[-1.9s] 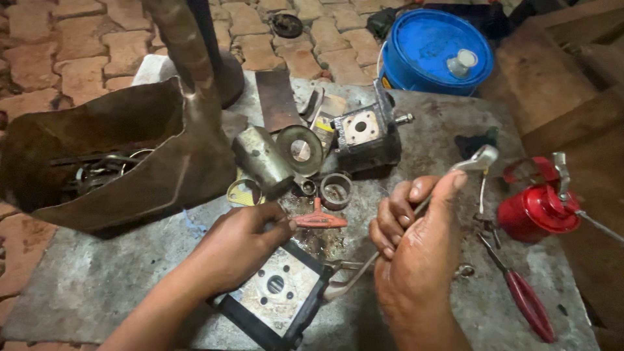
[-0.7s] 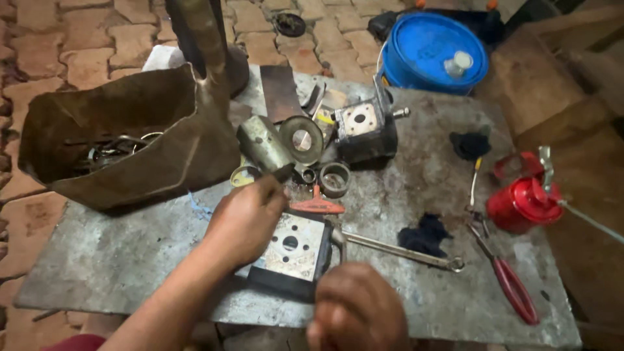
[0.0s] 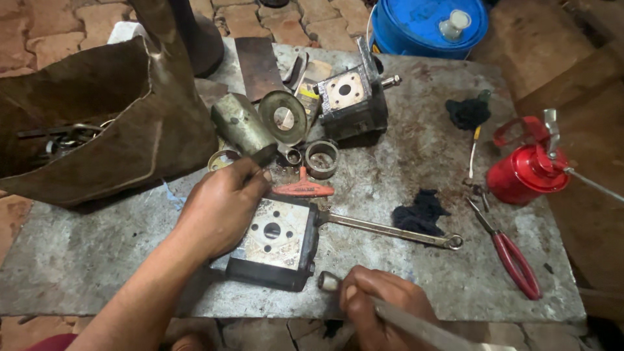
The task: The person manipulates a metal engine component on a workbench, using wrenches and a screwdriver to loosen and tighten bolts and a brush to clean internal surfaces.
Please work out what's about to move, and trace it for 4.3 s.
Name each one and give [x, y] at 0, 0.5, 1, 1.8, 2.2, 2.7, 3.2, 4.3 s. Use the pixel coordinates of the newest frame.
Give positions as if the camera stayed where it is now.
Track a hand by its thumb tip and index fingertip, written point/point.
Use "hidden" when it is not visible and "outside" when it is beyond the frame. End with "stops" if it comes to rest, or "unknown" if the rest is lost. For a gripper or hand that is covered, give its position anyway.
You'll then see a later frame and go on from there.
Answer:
dark metal gear pump body: [271, 243] [271, 244] [271, 245] [289, 249] [292, 253] [300, 249] [303, 239] [300, 249]
chrome 14 mm ring wrench: [409, 324] [373, 316] [343, 326] [339, 341] outside [317, 344] [316, 321] [370, 319]
left hand: [266, 175]/[261, 178] [266, 177]/[259, 180] [264, 178]/[260, 180] [282, 299]/[305, 193] [282, 298]/[314, 196] [293, 301]/[317, 193] [297, 292]/[315, 184] [296, 294]/[313, 198]
right hand: [353, 292]/[352, 303] [323, 287]/[328, 289] [313, 293]/[320, 289] [320, 307]/[327, 309] [308, 322]/[313, 324] outside [304, 349]/[309, 339] [329, 291]/[336, 281]

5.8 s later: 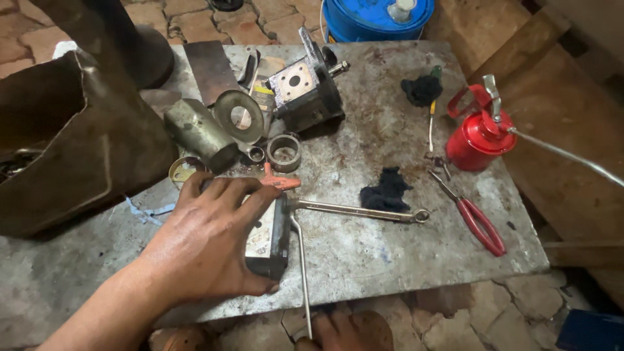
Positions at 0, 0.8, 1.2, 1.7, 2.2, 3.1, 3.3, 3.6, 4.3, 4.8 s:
dark metal gear pump body: [265, 239] [263, 235] [242, 246] [239, 250] [243, 244] [250, 240] [252, 235] [259, 233] [253, 246] [155, 228]
chrome 14 mm ring wrench: [305, 291] [326, 261] [362, 225] [373, 239] stops
metal ring sleeve: [284, 153] [284, 153] [284, 153] [284, 153] [287, 155] [126, 275] [118, 285] [118, 285] hidden hidden
left hand: [269, 286]/[273, 183] [272, 288]/[267, 183] [197, 205]/[179, 166] [183, 260]/[184, 238] [178, 259]/[175, 243] [165, 287]/[142, 223] [163, 289]/[124, 202] [172, 202]/[180, 192] [235, 209]/[252, 200] [55, 233]/[115, 179]
right hand: [308, 346]/[314, 329] [339, 320]/[340, 295] [365, 253]/[378, 230] [258, 254]/[282, 219] [291, 179]/[293, 162] [244, 297]/[257, 187] [245, 267]/[277, 176] [253, 253]/[296, 209] [231, 273]/[292, 221] [116, 299]/[144, 211]

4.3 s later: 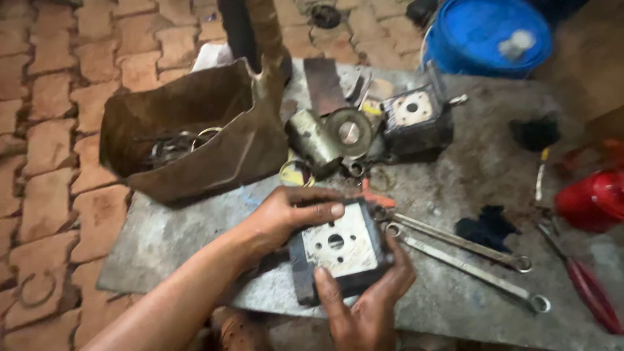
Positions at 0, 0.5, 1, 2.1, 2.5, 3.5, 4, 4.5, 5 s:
dark metal gear pump body: [334, 252] [266, 218] [269, 245] [313, 236] [361, 240] [385, 237] [375, 254] [445, 307] [408, 305]
left hand: [338, 215]/[345, 208] [213, 210]/[245, 170] [224, 217]/[270, 193] [280, 220]/[310, 193] [329, 216]/[358, 196] [358, 223]/[371, 190] [346, 244]/[373, 203] outside/[406, 247] [362, 314]/[353, 264]
right hand: [323, 274]/[386, 237] [246, 277]/[296, 207] [263, 302]/[282, 257] [306, 292]/[353, 216] [351, 294]/[419, 211] [365, 286]/[433, 211] [359, 310]/[425, 232] outside/[485, 242] [508, 346]/[435, 248]

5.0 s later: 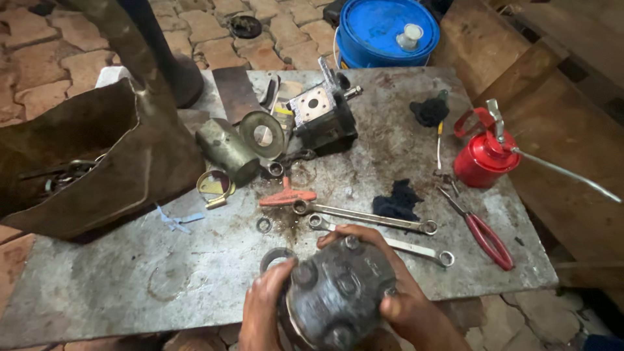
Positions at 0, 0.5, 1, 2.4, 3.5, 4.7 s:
dark metal gear pump body: [339, 294] [306, 303] [309, 297] stops
chrome 14 mm ring wrench: [385, 242] [385, 242] [385, 242] [455, 313] [452, 292] [397, 212]
left hand: [301, 313]/[286, 267] [277, 301]/[274, 282] [306, 316]/[274, 264] [316, 340]/[274, 252] stops
right hand: [382, 303]/[339, 235] [338, 247]/[291, 258] [340, 317]/[350, 292] [453, 336]/[433, 310] [462, 324]/[432, 297] [402, 182]/[398, 184]

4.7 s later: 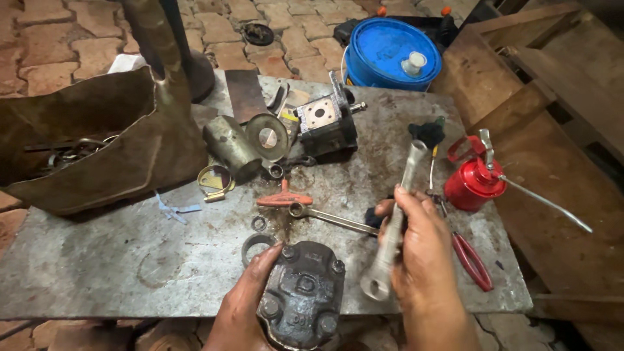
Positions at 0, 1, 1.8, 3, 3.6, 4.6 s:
dark metal gear pump body: [303, 294] [309, 293] [312, 293] [317, 295] [311, 310] [316, 287]
chrome 14 mm ring wrench: [396, 220] [439, 253] [309, 187] [300, 186] [174, 232] hidden
left hand: [303, 338]/[276, 247] [279, 303]/[279, 248] [304, 330]/[285, 247] [285, 299]/[288, 249] [288, 306]/[290, 254] [288, 295]/[272, 272]
right hand: [403, 192]/[398, 193] [448, 239]/[459, 238] [297, 166]/[289, 163] [293, 173]/[294, 169] [222, 247]/[206, 228] outside/[183, 344]

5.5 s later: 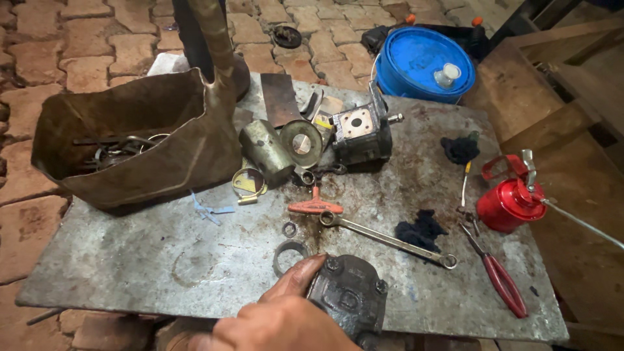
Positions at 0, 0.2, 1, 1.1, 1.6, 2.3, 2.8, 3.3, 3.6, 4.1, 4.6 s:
dark metal gear pump body: [347, 296] [347, 300] [339, 300] [338, 298] [337, 301] [328, 299] stops
chrome 14 mm ring wrench: hidden hidden hidden [300, 314] [320, 314] [294, 334] [416, 294] [424, 299] [430, 288] [449, 208] [415, 215]
left hand: [310, 291]/[271, 319] [311, 286]/[269, 325] [305, 261]/[275, 320] [305, 263]/[271, 312] [291, 275]/[257, 302] [314, 321]/[304, 254] [328, 339]/[307, 249] [324, 323]/[308, 252] [318, 317]/[308, 252] [309, 311]/[305, 252] [310, 307]/[305, 253]
right hand: outside/[237, 336] outside/[252, 349] outside/[222, 340] outside/[219, 343] [212, 333]/[215, 320] outside [439, 282]/[412, 285] [445, 281]/[417, 289] [462, 274]/[434, 280] [436, 236]/[422, 232] [369, 292]/[371, 277]

